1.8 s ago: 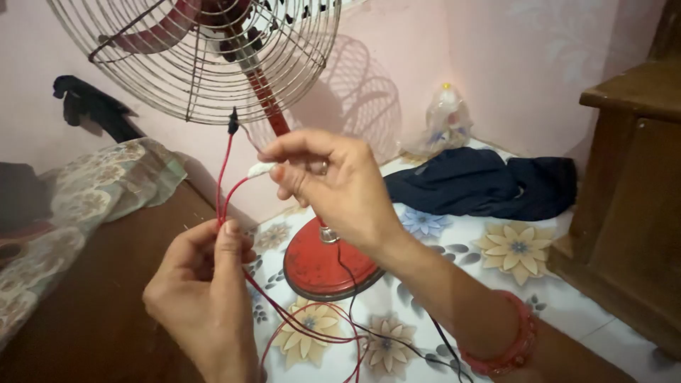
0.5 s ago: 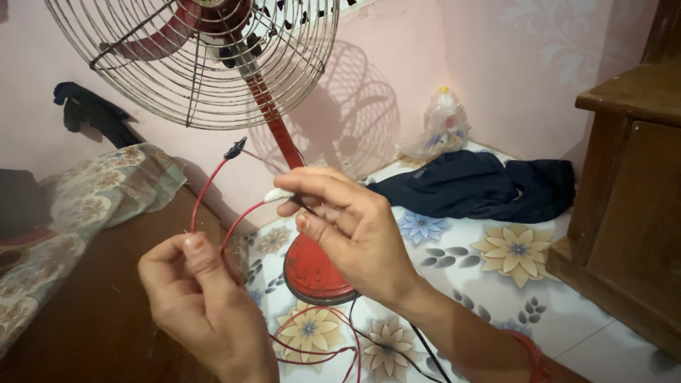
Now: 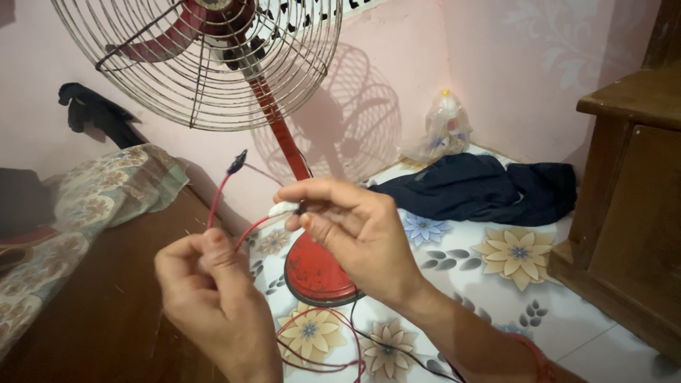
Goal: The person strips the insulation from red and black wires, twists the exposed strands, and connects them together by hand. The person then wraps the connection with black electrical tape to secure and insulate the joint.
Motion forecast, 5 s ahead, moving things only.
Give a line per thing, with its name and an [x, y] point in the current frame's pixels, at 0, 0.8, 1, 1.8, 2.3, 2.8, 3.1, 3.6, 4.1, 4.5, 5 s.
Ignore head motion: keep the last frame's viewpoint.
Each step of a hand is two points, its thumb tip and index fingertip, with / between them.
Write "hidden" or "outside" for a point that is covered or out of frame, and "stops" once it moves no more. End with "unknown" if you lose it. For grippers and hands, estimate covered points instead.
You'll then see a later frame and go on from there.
red wire pair with taped ends: [226, 236] [212, 248] [217, 244] [227, 234] [213, 253] [218, 247] [222, 246] [224, 245] [227, 241] [226, 243] [228, 250]
black fan cord: [306, 210] [288, 218] [298, 214] [305, 210] [301, 215] [302, 213] [303, 216] [308, 216] [314, 217] [318, 220] [323, 227]
left hand: [215, 232]/[218, 246] [187, 240]/[192, 252] [198, 237]/[201, 248] [214, 228]/[224, 238] [186, 243]/[196, 253] [196, 237]/[205, 246] [203, 237]/[210, 244] [204, 234]/[212, 244] [211, 233]/[218, 242] [205, 232]/[212, 240] [209, 236]/[212, 247]
right hand: [306, 219]/[287, 193] [298, 226]/[283, 191] [298, 218]/[284, 199] [304, 216]/[295, 191] [299, 214]/[292, 223] [303, 209]/[287, 202] [301, 214]/[286, 210] [295, 224]/[285, 204] [289, 229]/[285, 216] [288, 229]/[285, 212] [290, 231]/[282, 193]

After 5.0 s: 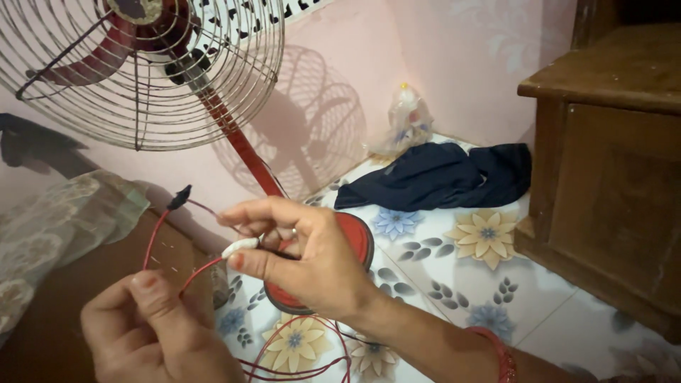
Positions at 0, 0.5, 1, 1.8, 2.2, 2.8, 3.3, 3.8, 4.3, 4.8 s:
red wire pair with taped ends: [172, 287] [178, 279] [203, 259] [185, 267] [181, 270] [183, 270] [216, 250] [213, 230] [171, 226] [109, 236]
black fan cord: [272, 249] [270, 239] [286, 213] [272, 219] [269, 222] [278, 230] [298, 212] [302, 203] [282, 203] [276, 269]
left hand: [146, 277]/[155, 286] [155, 266]/[158, 276] [196, 257]/[185, 258] [177, 264]/[167, 261] [173, 263]/[164, 260] [174, 272]/[163, 267] [216, 251]/[198, 234] [214, 226]/[197, 209] [169, 239]/[152, 218] [117, 252]/[101, 232]
right hand: [236, 259]/[226, 219] [246, 248]/[238, 228] [265, 219]/[263, 201] [259, 223]/[258, 206] [257, 230]/[254, 211] [251, 244]/[253, 221] [268, 215]/[272, 201] [270, 209]/[270, 187] [238, 204]/[228, 166] [198, 201]/[191, 173]

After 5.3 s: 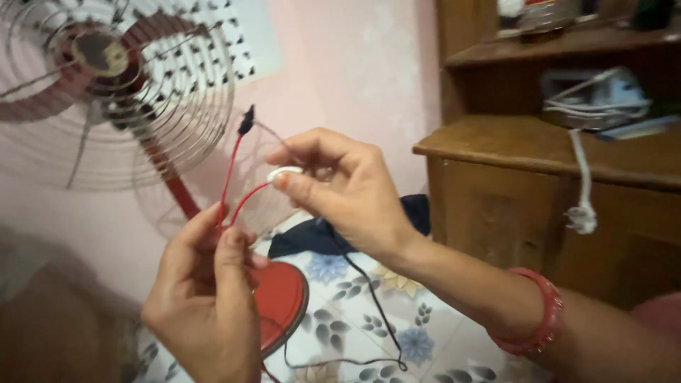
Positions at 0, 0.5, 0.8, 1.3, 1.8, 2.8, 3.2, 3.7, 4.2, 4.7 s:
red wire pair with taped ends: [228, 223] [225, 206] [209, 216] [211, 220] [217, 221] [184, 224] [212, 222] [246, 223] [174, 333] [194, 337]
black fan cord: [334, 238] [353, 227] [331, 209] [331, 223] [341, 222] [324, 240] [349, 235] [355, 216] [314, 224] [318, 203]
left hand: [233, 228]/[219, 204] [227, 208]/[216, 202] [216, 219]/[198, 216] [218, 227]/[201, 221] [225, 227]/[208, 222] [203, 237]/[185, 234] [236, 233]/[217, 227] [260, 226]/[244, 221] [119, 261]/[165, 287] [153, 259]/[162, 263]
right hand: [281, 181]/[276, 161] [337, 190]/[353, 172] [330, 220]/[305, 180] [337, 263]/[306, 170] [334, 260]/[313, 171] [327, 291]/[305, 197] [348, 257]/[329, 186] [356, 217]/[332, 207] [347, 228]/[335, 227] [365, 212]/[359, 215]

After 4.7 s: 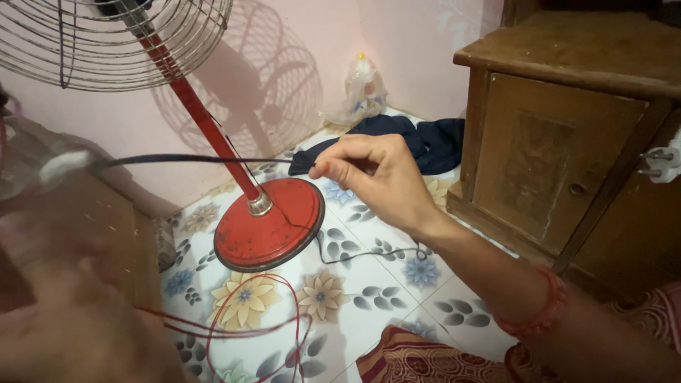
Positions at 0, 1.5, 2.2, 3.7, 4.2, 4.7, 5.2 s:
red wire pair with taped ends: [144, 311] [269, 287] stops
black fan cord: [271, 161] [243, 194] [168, 190] [194, 194] [201, 199] [182, 206] [200, 210]
left hand: [61, 230]/[78, 235] [174, 198]/[181, 190] [52, 259]/[50, 229] [146, 222]/[134, 202] [186, 201]/[167, 188] [134, 219]/[117, 209] [185, 222]/[162, 197]
right hand: [324, 167]/[319, 171] [292, 201]/[271, 197] [215, 199]/[199, 192] [233, 209]/[226, 192] [231, 211]/[225, 195] [230, 224]/[218, 204] [233, 222]/[222, 203]

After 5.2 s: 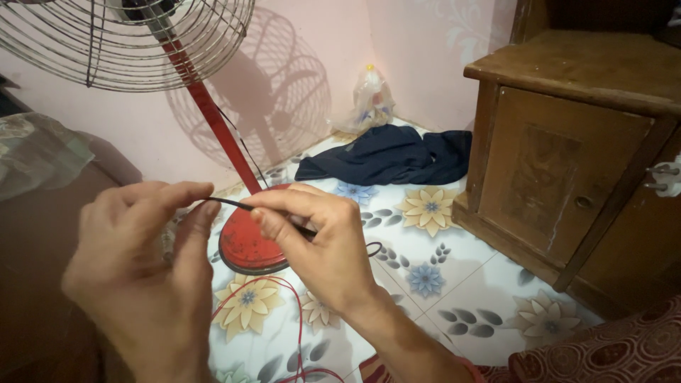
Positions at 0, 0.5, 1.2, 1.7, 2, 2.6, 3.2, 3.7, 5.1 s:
black fan cord: [228, 202] [203, 196] [182, 205] [181, 199] [188, 190] [225, 196] [231, 199] [222, 181] [235, 182]
left hand: [214, 212]/[197, 187] [148, 209]/[129, 194] [124, 219]/[98, 200] [104, 215]/[121, 185] [107, 213]/[104, 186] [202, 211]/[193, 191] [221, 206]/[211, 182] [183, 207]/[175, 194] [201, 197]/[189, 187]
right hand: [257, 215]/[247, 197] [261, 216]/[250, 200] [249, 226]/[216, 203] [265, 220]/[231, 209] [279, 229]/[231, 205] [286, 219]/[247, 204] [287, 216]/[246, 205] [258, 238]/[229, 193] [270, 233]/[245, 192]

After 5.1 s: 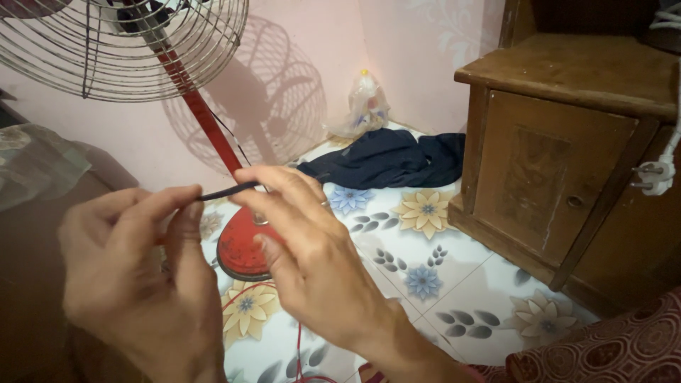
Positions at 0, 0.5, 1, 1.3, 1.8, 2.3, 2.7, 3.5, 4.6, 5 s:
black fan cord: [227, 191] [215, 176] [226, 190] [213, 189] [209, 200] [227, 204] [254, 212] [233, 211] [245, 213] [249, 212]
left hand: [194, 207]/[182, 198] [154, 224]/[154, 209] [214, 201]/[195, 187] [184, 208]/[174, 199] [145, 228]/[143, 213] [203, 209]/[181, 188] [247, 220]/[232, 192] [200, 218]/[183, 201] [219, 232]/[217, 208] [224, 235]/[226, 207]
right hand: [263, 241]/[237, 202] [277, 228]/[257, 186] [268, 240]/[248, 200] [265, 242]/[244, 202] [270, 229]/[272, 198] [269, 218]/[255, 200] [275, 218]/[258, 199] [276, 217]/[258, 197] [273, 219]/[260, 197] [279, 215]/[265, 195]

